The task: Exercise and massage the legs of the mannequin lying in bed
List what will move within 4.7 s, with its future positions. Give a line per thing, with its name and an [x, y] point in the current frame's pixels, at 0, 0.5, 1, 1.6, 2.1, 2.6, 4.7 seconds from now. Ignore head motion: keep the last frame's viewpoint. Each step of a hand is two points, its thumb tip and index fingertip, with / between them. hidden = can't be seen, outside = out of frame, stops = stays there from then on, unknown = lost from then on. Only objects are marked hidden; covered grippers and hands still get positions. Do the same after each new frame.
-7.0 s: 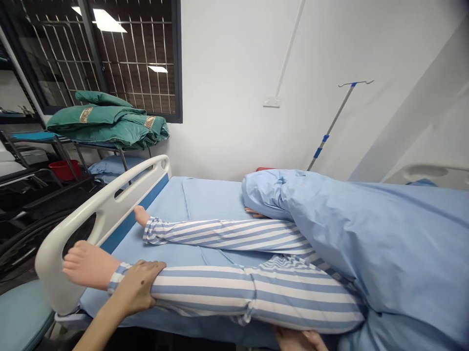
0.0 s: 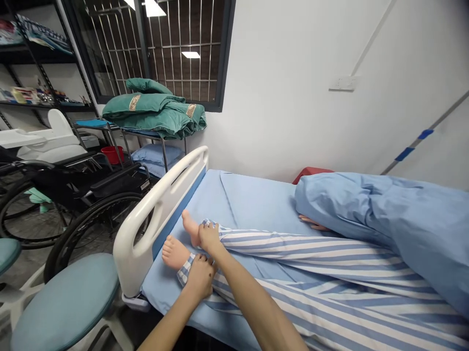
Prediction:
mannequin leg in striped pajamas: [289, 307] [291, 308] [297, 310] [301, 311] [298, 309] [299, 310] [293, 310]
left hand: [209, 282]/[215, 270] [208, 289]/[214, 271] [207, 287]/[214, 270] [207, 287]/[214, 271] [216, 299]/[222, 270] [196, 288]/[186, 275] [170, 245]/[176, 242]
right hand: [201, 239]/[201, 230] [199, 248]/[202, 234] [199, 248]/[203, 232] [210, 242]/[209, 232] [209, 248]/[206, 239] [214, 242]/[214, 235] [205, 235]/[205, 239]

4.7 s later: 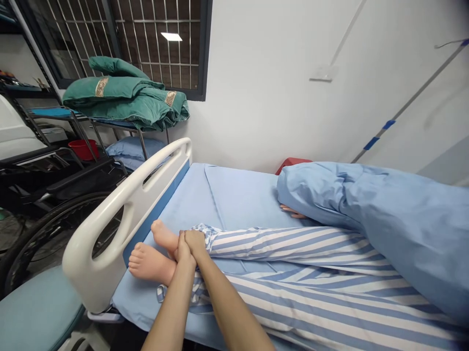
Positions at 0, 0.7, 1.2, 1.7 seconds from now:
left hand: [140, 252]/[149, 247] [139, 251]/[144, 244] [162, 240]/[166, 240] unknown

